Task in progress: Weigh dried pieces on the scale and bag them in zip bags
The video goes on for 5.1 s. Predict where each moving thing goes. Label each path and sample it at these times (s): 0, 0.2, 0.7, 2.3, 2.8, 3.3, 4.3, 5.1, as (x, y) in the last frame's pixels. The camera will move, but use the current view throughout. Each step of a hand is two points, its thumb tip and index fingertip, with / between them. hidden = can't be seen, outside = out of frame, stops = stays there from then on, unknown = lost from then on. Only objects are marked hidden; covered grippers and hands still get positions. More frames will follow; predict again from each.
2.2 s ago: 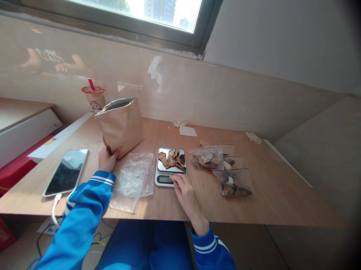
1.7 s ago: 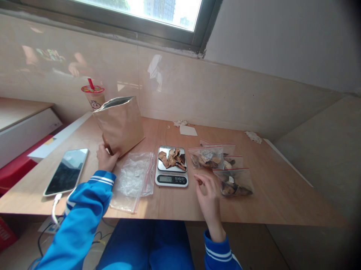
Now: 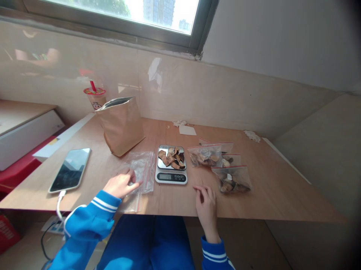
clear zip bag with red seal: (131, 182) (133, 182) (133, 179) (132, 176) (148, 170) (146, 156) stops
pile of dried peel pieces: (171, 157) (171, 157) (171, 157) (171, 157) (171, 157) (169, 156) (159, 145) (150, 155)
dark dried peel piece: hidden hidden (182, 154) (198, 175) stops
left hand: (140, 180)/(132, 183) (139, 178)/(133, 183) (141, 180)/(134, 185) (136, 173)/(133, 178) (135, 156)/(135, 166) (134, 148)/(137, 155) (139, 150)/(140, 157) (134, 148)/(138, 155)
right hand: (199, 191)/(193, 188) (198, 186)/(192, 184) (183, 155)/(185, 152) (196, 178)/(195, 174) (168, 172)/(168, 183) (165, 159)/(173, 150) (156, 143)/(157, 149) (154, 130)/(152, 135)

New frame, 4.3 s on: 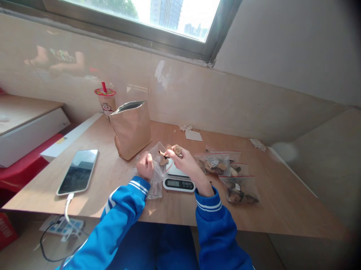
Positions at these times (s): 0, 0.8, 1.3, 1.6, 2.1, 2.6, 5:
clear zip bag with red seal: (157, 165) (156, 163) (153, 162) (154, 163) (154, 162) (154, 164) (147, 161)
pile of dried peel pieces: (172, 153) (159, 161) (156, 162) (155, 162) (156, 161) (156, 162) (147, 156)
tan dried peel piece: hidden (170, 191) (168, 190) (164, 193) (166, 197) hidden hidden
left hand: (148, 155)/(149, 163) (143, 153)/(146, 160) (141, 152)/(143, 160) (141, 153)/(142, 161) (141, 153)/(142, 162) (142, 152)/(143, 162) (132, 152)/(137, 158)
right hand: (169, 151)/(169, 156) (167, 137)/(163, 142) (170, 188)/(165, 183) (173, 201)/(161, 191) (172, 191)/(164, 192) (168, 210)/(166, 209) (162, 145)/(158, 139)

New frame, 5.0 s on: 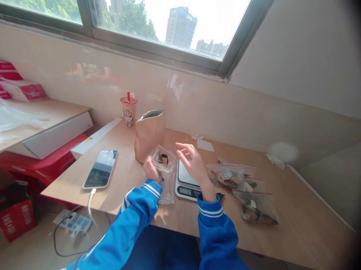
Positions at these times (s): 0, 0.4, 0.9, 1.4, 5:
clear zip bag with red seal: (163, 165) (163, 166) (168, 169) (181, 172) (181, 190)
pile of dried peel pieces: (163, 160) (164, 162) (168, 167) (182, 176) (184, 193)
left hand: (149, 155)/(153, 161) (149, 156)/(153, 163) (152, 157)/(156, 168) (162, 160)/(162, 163) unknown
right hand: (180, 151)/(177, 145) (169, 176)/(168, 172) (181, 167)/(185, 161) (198, 168)/(191, 161) (201, 184)/(199, 184)

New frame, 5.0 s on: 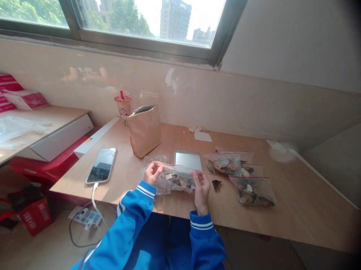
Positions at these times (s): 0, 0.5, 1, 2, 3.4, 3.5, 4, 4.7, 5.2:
clear zip bag with red seal: (177, 179) (177, 180) (177, 181) (177, 183) (171, 185) (171, 185) (169, 185) (172, 179) (226, 166)
pile of dried peel pieces: (180, 181) (180, 184) (181, 183) (180, 185) (172, 187) (172, 188) (170, 187) (174, 184) (229, 170)
right hand: (194, 172)/(194, 172) (189, 173)/(188, 172) (190, 173)/(188, 173) (186, 175)/(185, 176) (177, 177)/(176, 178) (177, 177)/(177, 178) (173, 177)/(173, 175) (186, 166)/(178, 173) (248, 151)/(235, 161)

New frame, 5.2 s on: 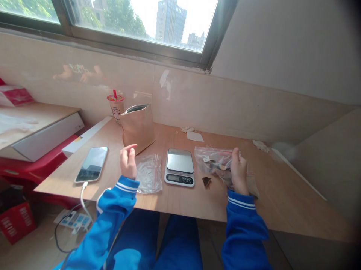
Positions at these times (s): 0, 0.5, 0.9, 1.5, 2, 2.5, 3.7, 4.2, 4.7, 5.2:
brown paper pouch: (138, 128) (139, 128) (144, 133) (146, 134) (151, 137) (157, 152) (156, 154) (149, 149) (148, 142) (148, 136)
dark dried peel piece: (206, 181) (203, 176) (197, 158) (183, 152) stops
handful of dried peel pieces: hidden hidden hidden hidden hidden hidden hidden hidden (160, 131) (194, 127)
left hand: (134, 148)/(136, 147) (140, 148)/(129, 140) (138, 149)/(134, 143) (139, 148)/(135, 143) (136, 150)/(135, 145) (133, 147)/(137, 141) (132, 147)/(135, 140) (133, 147)/(130, 141) unknown
right hand: (234, 149)/(223, 158) (202, 183)/(201, 177) (200, 163)/(194, 157) (217, 171)/(216, 171) (169, 159)/(167, 145) (168, 157)/(160, 152) unknown

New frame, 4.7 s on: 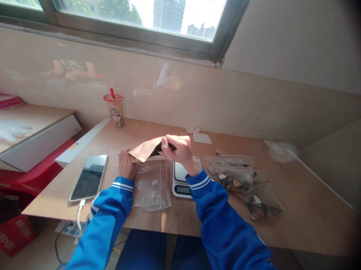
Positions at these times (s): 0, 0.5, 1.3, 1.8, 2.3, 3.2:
brown paper pouch: (152, 148) (151, 141) (148, 137) stops
handful of dried peel pieces: (171, 147) (211, 136) (186, 164) (187, 167) stops
tan dried peel piece: hidden hidden (182, 206) (182, 206) (178, 207) (184, 159)
right hand: (160, 139)/(169, 152) (220, 127)/(213, 136) (191, 150)/(187, 157) (197, 163)/(193, 165) (181, 210)/(174, 206) (189, 158)/(182, 160)

